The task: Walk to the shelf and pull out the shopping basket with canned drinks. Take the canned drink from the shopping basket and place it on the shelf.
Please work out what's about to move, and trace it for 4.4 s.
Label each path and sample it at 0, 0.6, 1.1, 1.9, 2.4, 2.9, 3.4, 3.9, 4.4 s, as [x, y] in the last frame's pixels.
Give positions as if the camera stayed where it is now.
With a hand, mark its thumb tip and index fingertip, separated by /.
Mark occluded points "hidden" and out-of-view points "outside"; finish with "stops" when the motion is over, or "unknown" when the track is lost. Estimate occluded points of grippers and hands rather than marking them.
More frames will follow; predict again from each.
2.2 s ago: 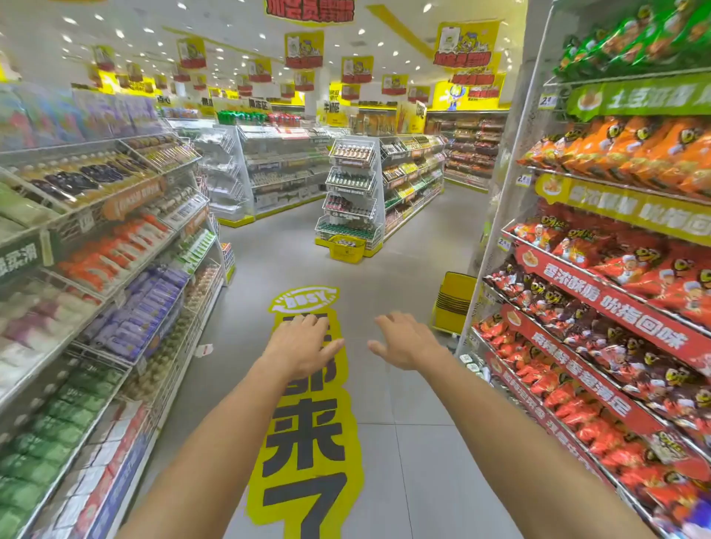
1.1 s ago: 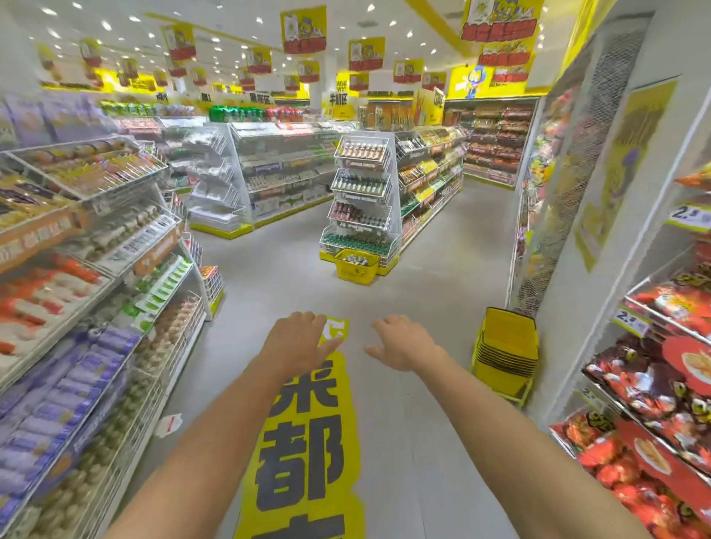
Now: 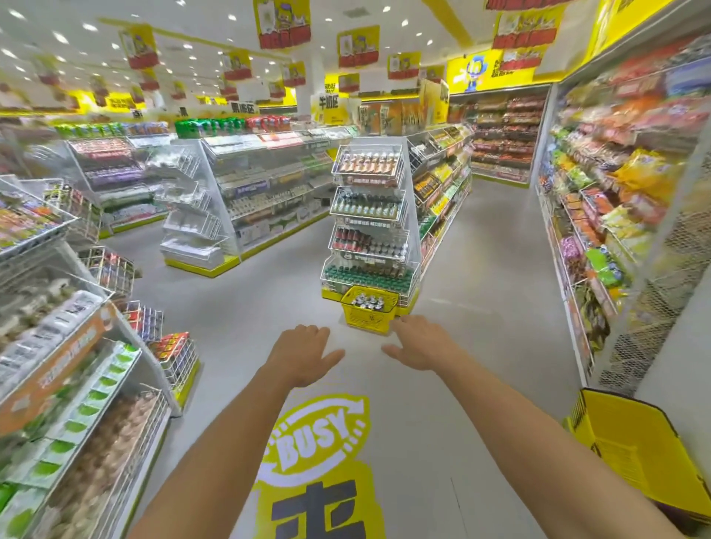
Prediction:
left hand: [340, 350]/[323, 332] [350, 268]/[338, 265] [342, 232]/[334, 233] [348, 203]/[342, 204] [359, 207]/[356, 208] [360, 237]/[358, 238] [360, 279]/[358, 280] [362, 292]/[360, 292] [366, 296]/[363, 296]
right hand: [384, 347]/[395, 329] [367, 279]/[373, 271] [359, 240]/[365, 235] [359, 208]/[363, 206] [368, 211]/[374, 211] [367, 241]/[373, 241] [374, 286]/[379, 289] [379, 298]/[383, 299] [377, 298]/[381, 301]

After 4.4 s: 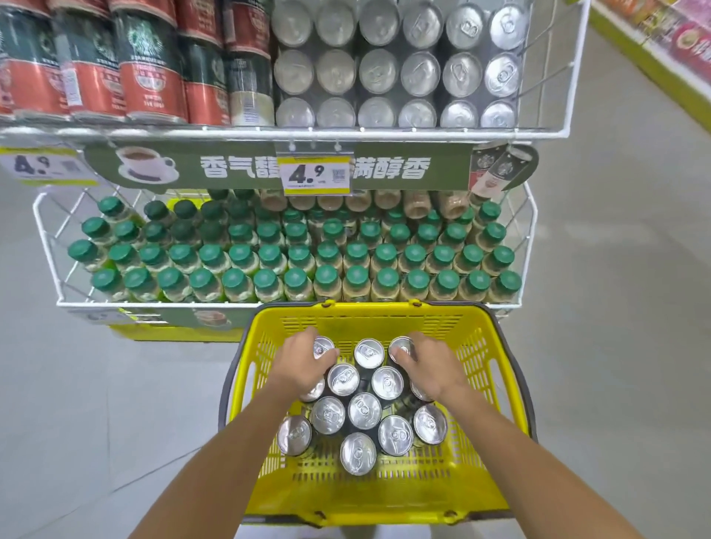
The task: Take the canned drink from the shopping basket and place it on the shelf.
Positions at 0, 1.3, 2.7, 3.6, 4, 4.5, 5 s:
green and cream coffee can: [322, 349] [325, 337] [340, 3] [402, 100] [404, 99] [449, 102] [456, 98]
green and cream coffee can: [402, 350] [386, 334] outside [464, 89] [460, 95] [496, 93] [509, 80]
left hand: [337, 348]/[315, 341] [341, 343]/[323, 313] outside [426, 61]/[395, 58] [404, 75]/[393, 61] [454, 73]/[435, 59] [464, 63]/[435, 53]
right hand: [394, 347]/[410, 350] [384, 352]/[393, 326] outside [468, 56]/[478, 52] [465, 65]/[472, 56] [519, 92]/[509, 87] [524, 81]/[515, 77]

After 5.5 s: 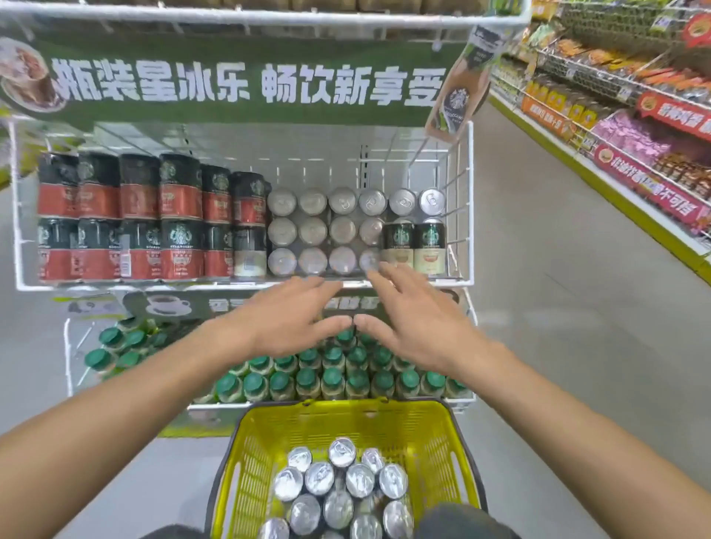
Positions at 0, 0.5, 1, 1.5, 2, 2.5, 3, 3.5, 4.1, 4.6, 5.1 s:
green and cream coffee can: [288, 485] [288, 485] [288, 485] [287, 475] [290, 474] [307, 400] [321, 259] [328, 252] [327, 255] [340, 257] [339, 252]
green and cream coffee can: [392, 481] [392, 481] [392, 481] [392, 469] [391, 477] [376, 401] [365, 257] [362, 250] [361, 253] [372, 256] [372, 252]
left hand: [351, 318]/[339, 285] [298, 446]/[292, 402] [295, 497]/[292, 459] [288, 487]/[294, 462] [297, 486]/[300, 446] [306, 415]/[306, 378] [327, 240]/[317, 220] [332, 235]/[318, 226] [334, 231]/[324, 224] [347, 231]/[338, 226] [336, 228]/[326, 241]
right hand: [356, 315]/[372, 265] [349, 435]/[362, 386] [384, 494]/[390, 452] [381, 479]/[395, 462] [378, 489]/[393, 457] [374, 393]/[372, 377] [354, 213]/[362, 229] [345, 214]/[358, 228] [343, 216]/[370, 235] [357, 223]/[359, 228] [356, 225]/[361, 226]

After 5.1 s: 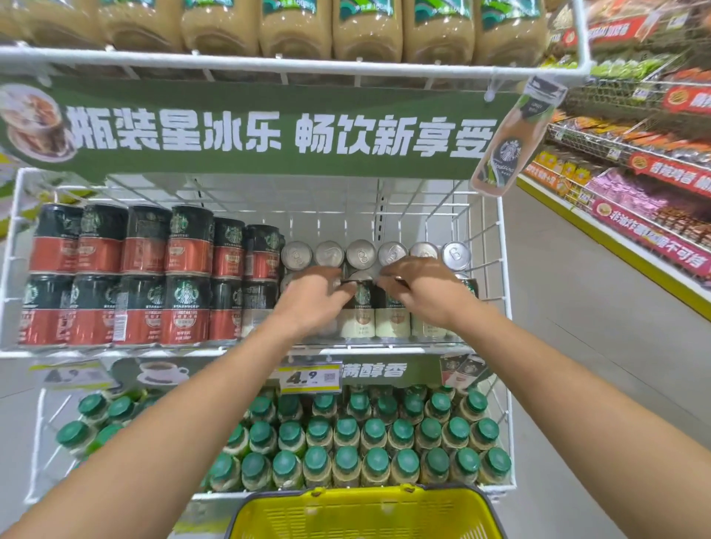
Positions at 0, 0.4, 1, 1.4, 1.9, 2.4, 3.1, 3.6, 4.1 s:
green and cream coffee can: outside outside outside outside outside outside [312, 348] [360, 313] [364, 311]
green and cream coffee can: outside outside outside outside outside outside [374, 346] [401, 312] [403, 310]
left hand: [357, 285]/[345, 299] [357, 359]/[328, 332] [348, 504]/[332, 439] outside/[318, 533] outside outside [319, 297]/[309, 330] [363, 267]/[352, 273] [377, 287]/[355, 285]
right hand: [379, 282]/[383, 283] [389, 339]/[404, 300] [400, 504]/[411, 433] outside/[402, 530] outside outside [382, 294]/[389, 338] [407, 268]/[403, 281] [390, 291]/[403, 280]

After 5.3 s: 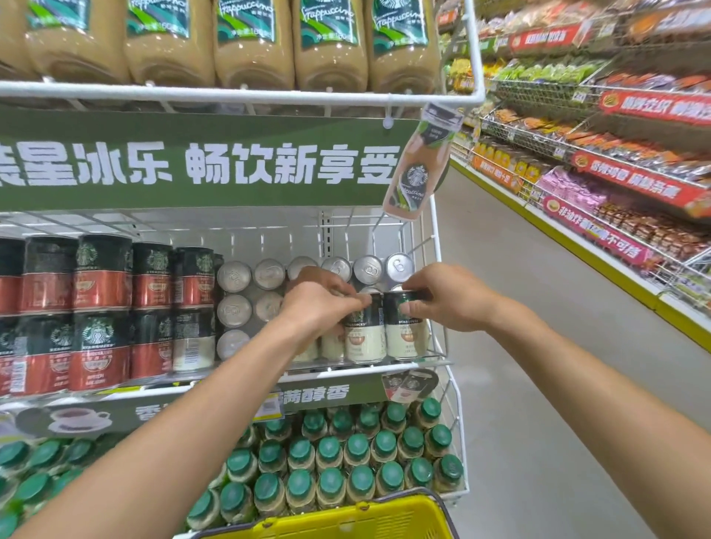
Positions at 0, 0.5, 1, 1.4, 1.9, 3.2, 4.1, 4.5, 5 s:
green and cream coffee can: [364, 327] [360, 327] [361, 321] [367, 306] stops
green and cream coffee can: outside outside outside outside outside outside [241, 351] [245, 342] [219, 340]
green and cream coffee can: outside outside outside outside outside outside [290, 339] [289, 336] [263, 336]
left hand: [373, 298]/[358, 301] [368, 300]/[352, 302] [339, 313]/[321, 322] [294, 495]/[263, 450] outside outside [261, 316]/[255, 308] [255, 322]/[255, 300] [231, 318]/[226, 297]
right hand: [399, 304]/[408, 302] [393, 306]/[402, 299] [392, 307]/[404, 294] [334, 443]/[363, 374] outside/[354, 512] outside [277, 332]/[291, 324] [275, 315]/[284, 312] [230, 315]/[266, 314]

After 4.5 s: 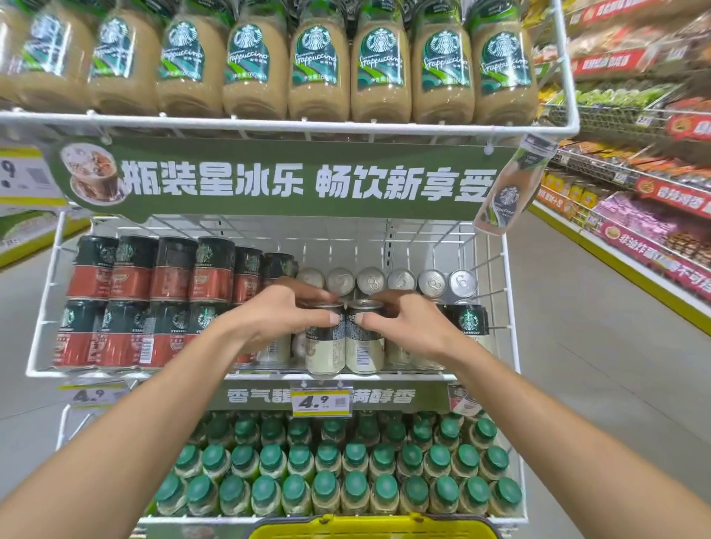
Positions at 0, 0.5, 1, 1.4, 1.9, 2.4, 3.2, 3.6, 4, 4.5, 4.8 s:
green and cream coffee can: [324, 340] [299, 337] [295, 337] [301, 337] [303, 337] [303, 336] [301, 326] stops
green and cream coffee can: [364, 338] [338, 336] [336, 336] [337, 337] [338, 337] [336, 336] [335, 328] stops
green and cream coffee can: outside outside outside outside outside outside outside outside outside outside [306, 503]
green and cream coffee can: outside outside outside outside outside outside outside outside outside outside [370, 508]
left hand: [340, 321]/[335, 302] [316, 316]/[308, 298] [309, 307]/[288, 310] [300, 313]/[297, 304] [305, 312]/[297, 308] [301, 307]/[292, 317] [349, 531]/[313, 499] outside outside outside [298, 533]/[307, 491]
right hand: [358, 316]/[362, 315] [318, 314]/[342, 317] [310, 314]/[355, 317] [341, 314]/[346, 307] [342, 315]/[346, 307] [337, 314]/[352, 318] [403, 507]/[411, 434] outside/[404, 530] outside outside [370, 504]/[369, 456]

